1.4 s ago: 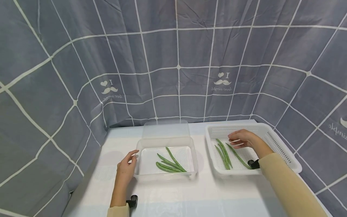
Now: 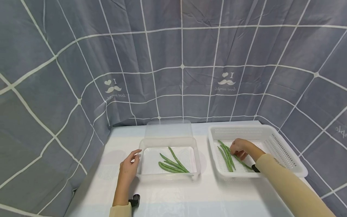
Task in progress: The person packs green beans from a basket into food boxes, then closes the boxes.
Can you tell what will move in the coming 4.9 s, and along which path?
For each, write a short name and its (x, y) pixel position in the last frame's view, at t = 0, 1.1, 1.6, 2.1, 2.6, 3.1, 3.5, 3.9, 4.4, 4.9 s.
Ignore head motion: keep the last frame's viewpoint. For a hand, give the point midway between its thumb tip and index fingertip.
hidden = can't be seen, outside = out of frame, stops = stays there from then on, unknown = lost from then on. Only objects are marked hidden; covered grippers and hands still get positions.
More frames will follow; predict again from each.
green bean: (242, 162) (208, 143) (187, 145) (176, 156) (170, 166) (164, 173) stops
right hand: (230, 153) (203, 134) (181, 137) (170, 150) (166, 156) (174, 144) (200, 135) (220, 141) (227, 148) (221, 152)

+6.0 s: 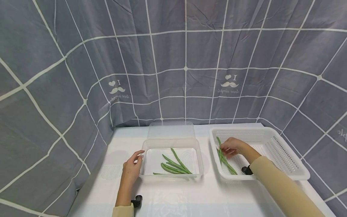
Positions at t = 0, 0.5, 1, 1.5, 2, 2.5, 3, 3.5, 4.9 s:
green bean: (221, 150) (223, 148) (209, 141) (184, 146) (176, 158) (168, 165) stops
right hand: (219, 150) (218, 143) (203, 133) (178, 139) (170, 152) (172, 147) (209, 131) (228, 142) (217, 158)

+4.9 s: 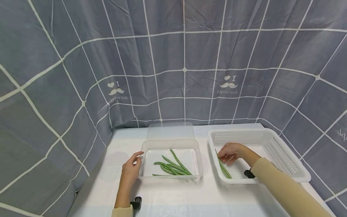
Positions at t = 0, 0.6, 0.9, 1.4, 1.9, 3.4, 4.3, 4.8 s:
green bean: (223, 166) (224, 165) (223, 157) (218, 145) (195, 144) (181, 164) stops
right hand: (217, 159) (216, 157) (218, 150) (211, 135) (189, 134) (176, 151) (215, 142) (224, 152)

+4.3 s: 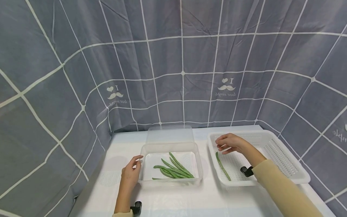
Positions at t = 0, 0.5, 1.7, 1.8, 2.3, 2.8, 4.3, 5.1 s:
green bean: (222, 167) (222, 167) (220, 167) (220, 165) (223, 153) (195, 148) (167, 179) (167, 179)
left hand: (138, 159) (138, 159) (138, 159) (138, 159) (138, 159) (139, 159) (137, 159) (140, 139)
right hand: (214, 143) (223, 153) (213, 159) (213, 156) (215, 143) (187, 137) (179, 138) (192, 134)

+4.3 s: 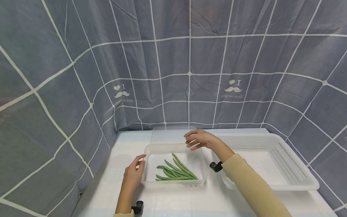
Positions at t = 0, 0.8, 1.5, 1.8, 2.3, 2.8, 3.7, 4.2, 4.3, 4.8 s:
translucent plastic box lid: (173, 135) (173, 135) (174, 136) (173, 131) (176, 121) (177, 131) (175, 132) (176, 134) (175, 134) (174, 136)
left hand: (142, 158) (145, 138) (150, 136) (148, 130) (147, 120) (145, 127) (139, 131) (147, 134) (148, 135) (148, 139)
right hand: (184, 139) (197, 135) (196, 137) (196, 131) (200, 121) (203, 130) (206, 129) (201, 127) (200, 128) (197, 132)

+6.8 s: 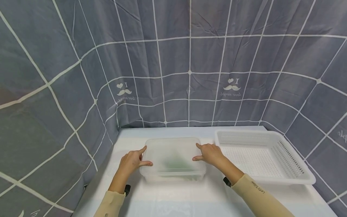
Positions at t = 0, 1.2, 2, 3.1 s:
left hand: (147, 156) (144, 148) (154, 141) (160, 153)
right hand: (193, 153) (192, 145) (184, 143) unknown

